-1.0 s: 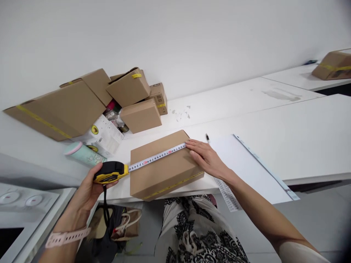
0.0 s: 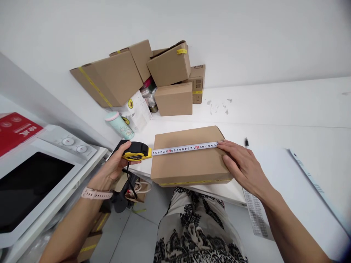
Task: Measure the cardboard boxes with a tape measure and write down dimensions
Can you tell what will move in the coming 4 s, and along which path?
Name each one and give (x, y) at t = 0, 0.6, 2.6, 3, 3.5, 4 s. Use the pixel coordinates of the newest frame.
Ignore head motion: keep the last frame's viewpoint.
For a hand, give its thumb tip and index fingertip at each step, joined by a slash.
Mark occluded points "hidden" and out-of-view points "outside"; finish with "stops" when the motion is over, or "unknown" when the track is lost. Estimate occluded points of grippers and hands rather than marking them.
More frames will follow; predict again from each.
yellow and black tape measure: (137, 151) (188, 243) (140, 172) (152, 146) (222, 208) (273, 243)
plain cardboard box with yellow tape stripe: (190, 157) (190, 157) (193, 152) (194, 137) (190, 139) (190, 139)
left hand: (133, 141)/(137, 144) outside/(198, 224) (134, 194)/(142, 155) (150, 159)/(149, 132) (213, 201)/(232, 199) (268, 238)/(270, 216)
right hand: (226, 156)/(217, 146) (224, 123)/(214, 119) (240, 157)/(248, 127) (227, 118)/(226, 114) (223, 116)/(219, 103) (223, 115)/(212, 112)

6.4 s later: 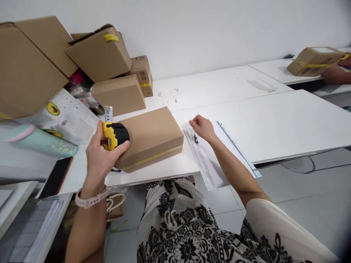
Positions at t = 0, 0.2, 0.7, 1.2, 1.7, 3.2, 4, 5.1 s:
yellow and black tape measure: (115, 136) (129, 134) (135, 122) (132, 119) stops
black and clear pen: (195, 137) (195, 131) (198, 115) (200, 110) (206, 115) (207, 116) stops
left hand: (130, 143)/(109, 123) (140, 139)/(127, 122) (145, 125)/(134, 112) (184, 136)/(186, 120) (208, 145)/(201, 134) stops
right hand: (189, 122)/(190, 125) (192, 133)/(197, 132) (200, 120)/(196, 118) (207, 109)/(199, 113) (195, 120)/(197, 121) (197, 125)/(200, 127) stops

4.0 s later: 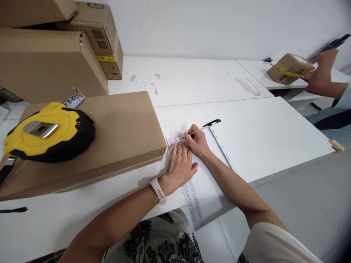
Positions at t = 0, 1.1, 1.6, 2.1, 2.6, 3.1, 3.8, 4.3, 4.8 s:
yellow and black tape measure: (50, 132) (50, 132) (50, 132) (50, 132) (50, 132) (50, 132) (50, 132) (50, 132) (68, 134)
black and clear pen: (202, 129) (201, 128) (202, 128) (202, 128) (202, 127) (203, 127) (203, 127) (193, 141) (190, 164)
left hand: (196, 162)/(188, 146) (196, 162)/(188, 145) (196, 162)/(188, 146) (196, 162)/(188, 145) (196, 162)/(188, 146) (196, 162)/(188, 146) (196, 162)/(188, 146) (196, 161)/(192, 150) (90, 153)/(8, 121)
right hand: (185, 134)/(189, 136) (185, 134)/(189, 136) (186, 134)/(190, 136) (186, 134)/(190, 136) (186, 134)/(190, 136) (187, 134)/(191, 136) (187, 134)/(191, 135) (187, 132)/(180, 129) (187, 129)/(179, 123)

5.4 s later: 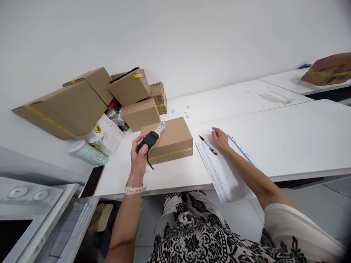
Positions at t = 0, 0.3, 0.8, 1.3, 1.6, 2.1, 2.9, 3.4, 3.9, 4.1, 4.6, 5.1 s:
yellow and black tape measure: (148, 142) (150, 147) (172, 127) (171, 130) (144, 136) (123, 150) (124, 160) (179, 175) (194, 175) (196, 175) (184, 180) (138, 171)
left hand: (147, 145)/(144, 138) (143, 141)/(150, 142) (173, 118)/(174, 123) (171, 120)/(173, 125) (141, 128)/(145, 132) (116, 143)/(124, 144) (116, 153)/(123, 154) (172, 173)/(180, 171) (193, 170)/(196, 167) (195, 171)/(197, 166) (179, 175)/(184, 164) (135, 170)/(131, 160)
right hand: (213, 132)/(211, 129) (199, 127)/(194, 128) (195, 129)/(192, 126) (182, 136)/(179, 131) (184, 136)/(178, 132) (183, 137)/(177, 132) (184, 128)/(182, 123) (174, 115)/(169, 114) (171, 120)/(169, 120) (171, 120)/(169, 120) (178, 111)/(176, 113) (191, 151)/(185, 143)

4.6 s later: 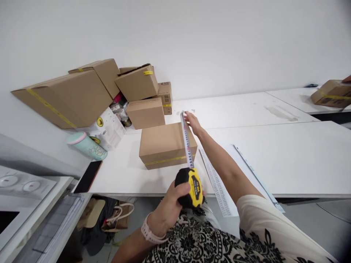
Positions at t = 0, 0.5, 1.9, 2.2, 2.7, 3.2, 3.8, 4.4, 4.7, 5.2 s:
yellow and black tape measure: (189, 188) (139, 171) (220, 217) (230, 215) (230, 214) (191, 201) (125, 183) (138, 135) (148, 127) (153, 126)
plain cardboard box with yellow tape stripe: (167, 145) (169, 145) (167, 153) (167, 153) (167, 153) (167, 153) (167, 152) (169, 137) (165, 129) (168, 130)
left hand: (191, 186)/(192, 172) (139, 172)/(134, 160) (229, 211)/(218, 197) (244, 214)/(224, 196) (245, 216)/(223, 195) (200, 210)/(196, 177) (124, 187)/(119, 165) (148, 138)/(139, 122) (155, 133)/(148, 116) (157, 135)/(156, 118)
right hand: (187, 114)/(183, 115) (196, 156)/(191, 148) (177, 124)/(174, 124) (176, 126)/(175, 124) (175, 125)/(175, 124) (200, 107)/(190, 113) (199, 158)/(195, 151) (184, 126)/(191, 133) (184, 122)/(187, 127) (217, 139)/(218, 142)

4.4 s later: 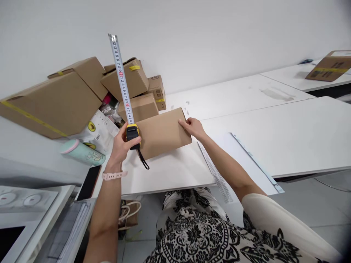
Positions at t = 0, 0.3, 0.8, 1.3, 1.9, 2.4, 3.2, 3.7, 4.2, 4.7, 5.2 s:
yellow and black tape measure: (133, 136) (141, 126) (147, 125) (149, 123) (143, 125) stops
plain cardboard box with yellow tape stripe: (163, 134) (159, 126) (162, 126) stops
black and clear pen: (209, 143) (209, 143) (209, 143) (210, 143) (225, 132) stops
left hand: (141, 138)/(130, 122) (149, 132)/(139, 114) (152, 133)/(149, 116) (163, 128)/(152, 115) (216, 159)/(213, 148) stops
right hand: (179, 120)/(186, 127) (178, 116)/(182, 121) (213, 130)/(214, 132) (207, 140)/(205, 135) (219, 125)/(214, 129) (208, 135)/(213, 137) (209, 139)/(214, 140) stops

